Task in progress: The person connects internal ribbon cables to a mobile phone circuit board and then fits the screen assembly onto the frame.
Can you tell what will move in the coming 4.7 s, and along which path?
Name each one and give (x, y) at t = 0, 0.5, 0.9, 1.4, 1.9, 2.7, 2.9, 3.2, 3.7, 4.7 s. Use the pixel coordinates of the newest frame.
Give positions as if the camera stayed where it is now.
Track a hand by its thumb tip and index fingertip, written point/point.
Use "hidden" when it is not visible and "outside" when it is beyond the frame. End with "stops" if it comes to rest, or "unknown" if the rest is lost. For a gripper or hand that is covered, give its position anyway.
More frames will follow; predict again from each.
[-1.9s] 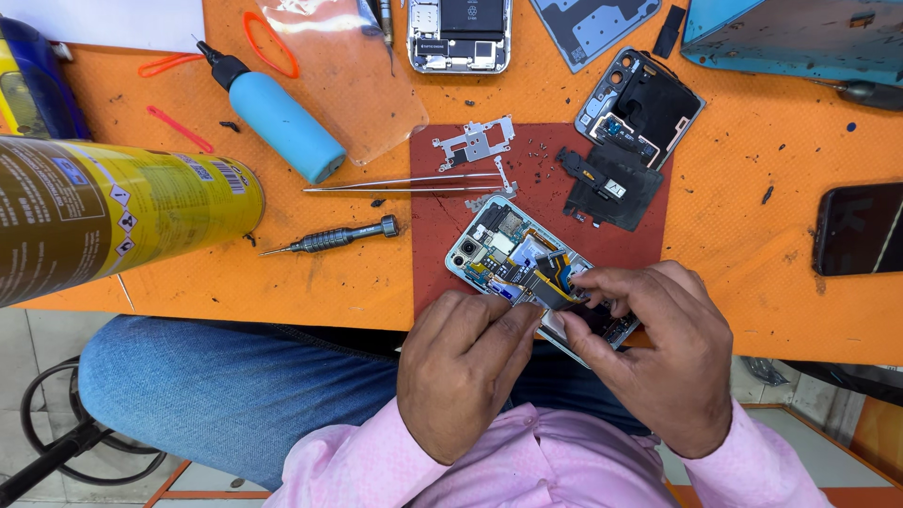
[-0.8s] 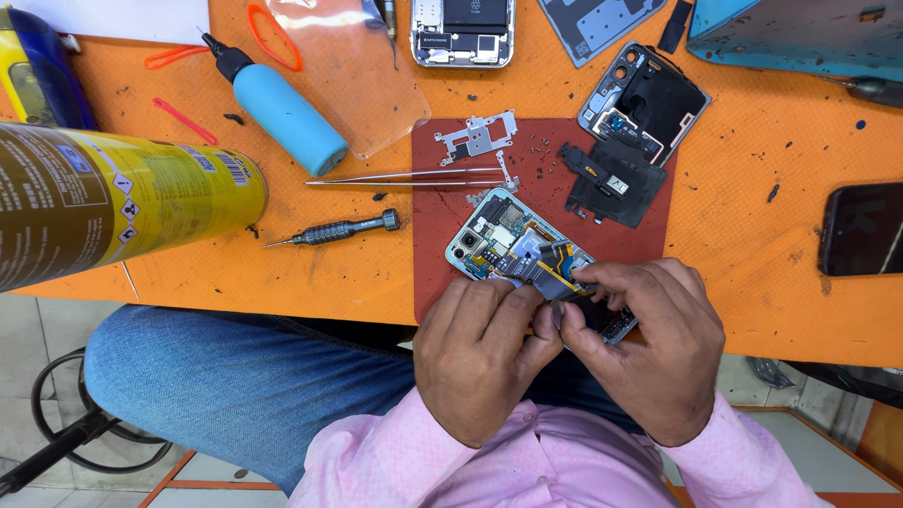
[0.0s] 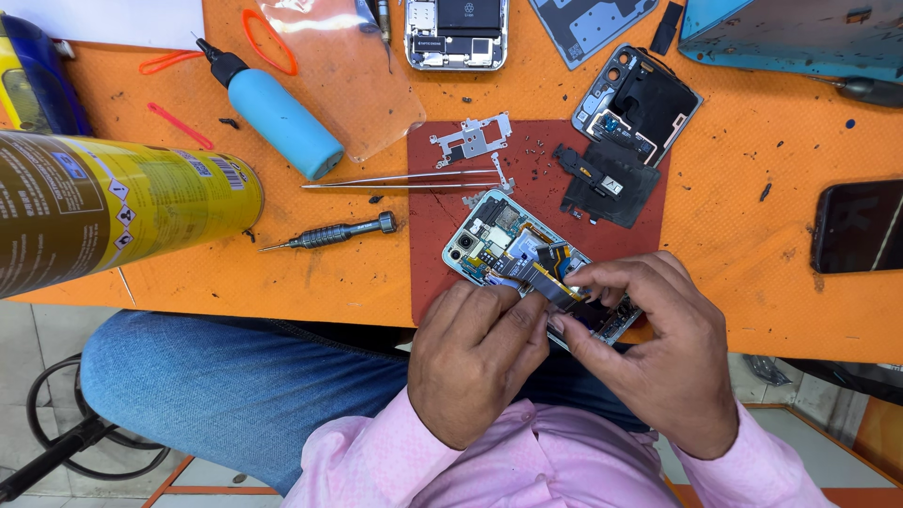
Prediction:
right hand: (565, 323)/(579, 276) (571, 311)/(582, 270) (565, 299)/(577, 269) (567, 297)/(578, 268) (558, 297)/(570, 268) (569, 308)/(578, 271) (570, 311)/(574, 268) (561, 307)/(569, 246) (558, 308)/(565, 242) (566, 311)/(580, 262)

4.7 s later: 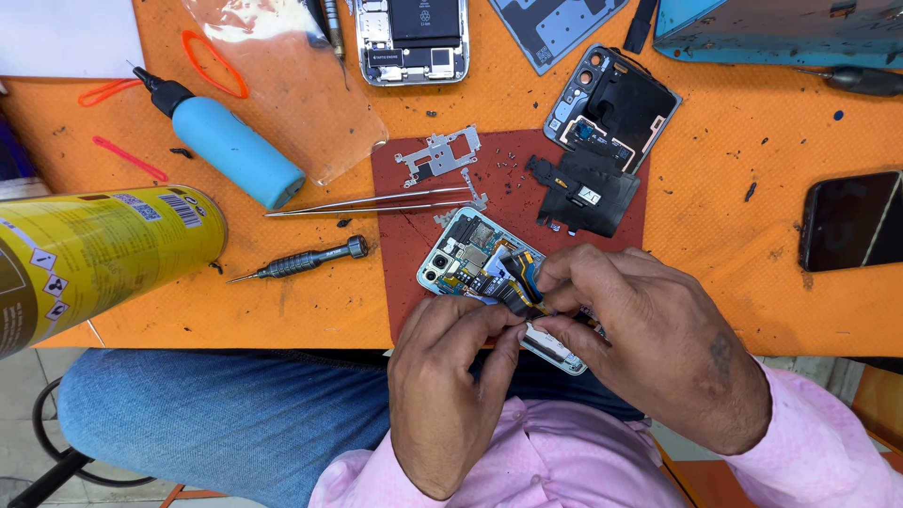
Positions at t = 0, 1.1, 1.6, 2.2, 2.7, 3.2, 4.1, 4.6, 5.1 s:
right hand: (543, 331)/(554, 280) (552, 331)/(564, 286) (555, 331)/(569, 290) (543, 331)/(540, 290) (543, 336)/(545, 296) (539, 341)/(534, 296) (543, 332)/(539, 291) (544, 328)/(539, 260) (541, 335)/(554, 281)

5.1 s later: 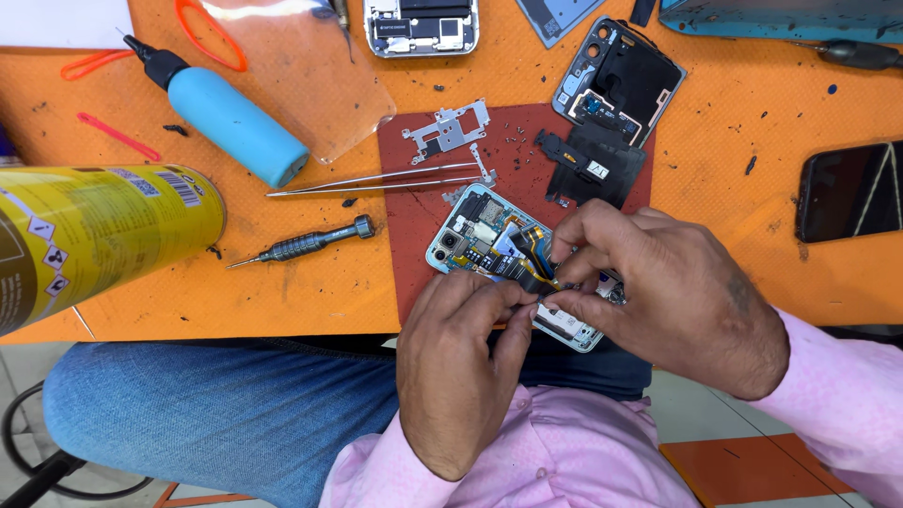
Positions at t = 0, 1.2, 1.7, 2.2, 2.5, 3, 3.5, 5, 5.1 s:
right hand: (556, 310)/(569, 253) (551, 299)/(591, 267) (553, 305)/(582, 253) (553, 306)/(579, 250) (556, 310)/(577, 256) (560, 307)/(565, 230) (556, 310)/(556, 217) (560, 311)/(556, 238) (560, 311)/(562, 238)

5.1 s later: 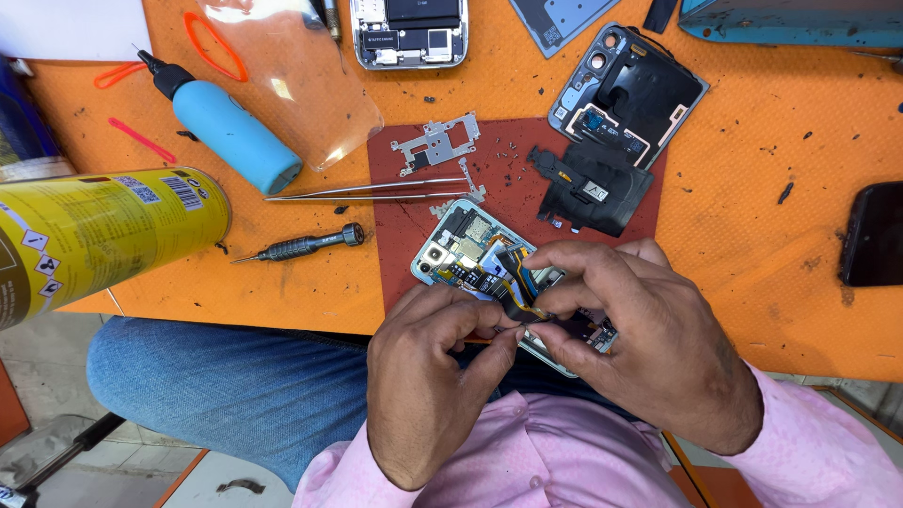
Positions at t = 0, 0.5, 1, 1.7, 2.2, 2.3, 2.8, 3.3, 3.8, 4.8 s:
right hand: (539, 339)/(543, 265) (539, 332)/(557, 265) (536, 330)/(559, 275) (534, 331)/(556, 278) (537, 332)/(557, 277) (537, 331)/(556, 275) (535, 330)/(559, 281) stops

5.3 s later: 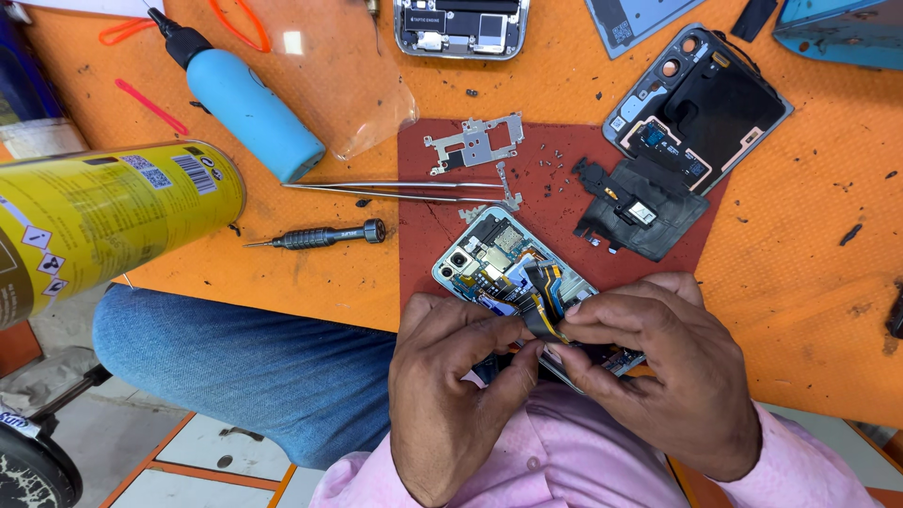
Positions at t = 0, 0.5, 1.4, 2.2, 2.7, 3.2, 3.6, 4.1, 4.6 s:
opened light-blue smartphone with ribbon cables: (538, 301) (537, 299) (540, 301) (536, 302) (534, 305) (539, 299) (543, 301) (533, 309) (542, 326)
left hand: (535, 359)/(524, 328) (538, 358)/(527, 326) (526, 360)/(518, 325) (530, 358)/(519, 338) (525, 355)/(518, 337) (442, 351)/(428, 328) (414, 356)/(399, 329) (403, 357)/(387, 327) (423, 354)/(401, 306)
right hand: (556, 356)/(592, 307) (557, 355)/(589, 304) (565, 355)/(602, 298) (570, 355)/(599, 299) (567, 356)/(599, 305) (563, 373)/(635, 307) (536, 367)/(608, 278) (532, 378)/(589, 292) (562, 452)/(555, 304)

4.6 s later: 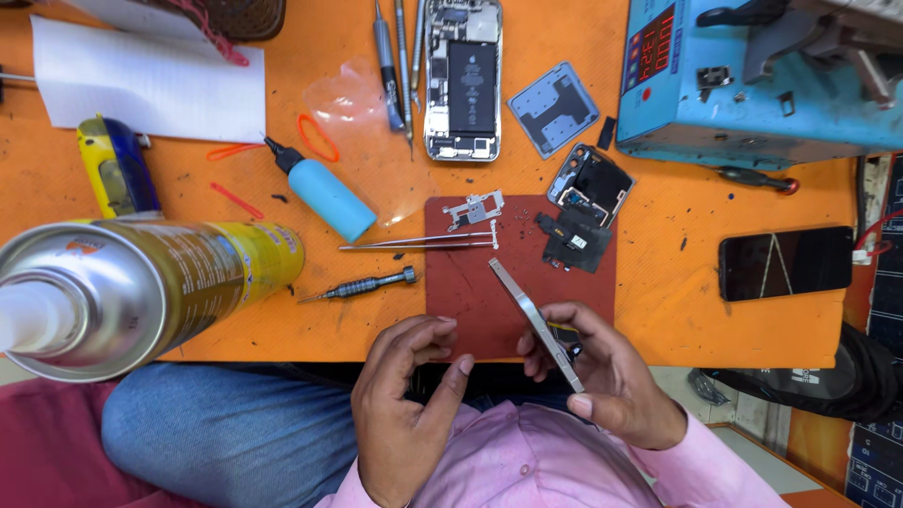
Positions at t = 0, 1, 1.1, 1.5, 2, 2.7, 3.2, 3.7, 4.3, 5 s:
opened light-blue smartphone with ribbon cables: (539, 327) (562, 302) (562, 303) (573, 311) (573, 314) (566, 305) (570, 302) (577, 298) stops
small gray metal bracket: hidden (512, 232) (514, 234) (531, 240) (475, 215) (394, 180) stops
left hand: (463, 360)/(446, 323) (473, 305)/(452, 263) (477, 270)/(453, 228) (508, 254)/(511, 227) (378, 204)/(385, 185) (431, 282)/(435, 261) (473, 293)/(480, 276) (466, 289)/(468, 269) stops
right hand: (578, 399)/(539, 318) (622, 279)/(517, 291) (623, 280)/(518, 293) (632, 286)/(526, 303) (630, 288)/(531, 303) (626, 286)/(516, 294) (635, 286)/(521, 294) (638, 280)/(526, 291) stops

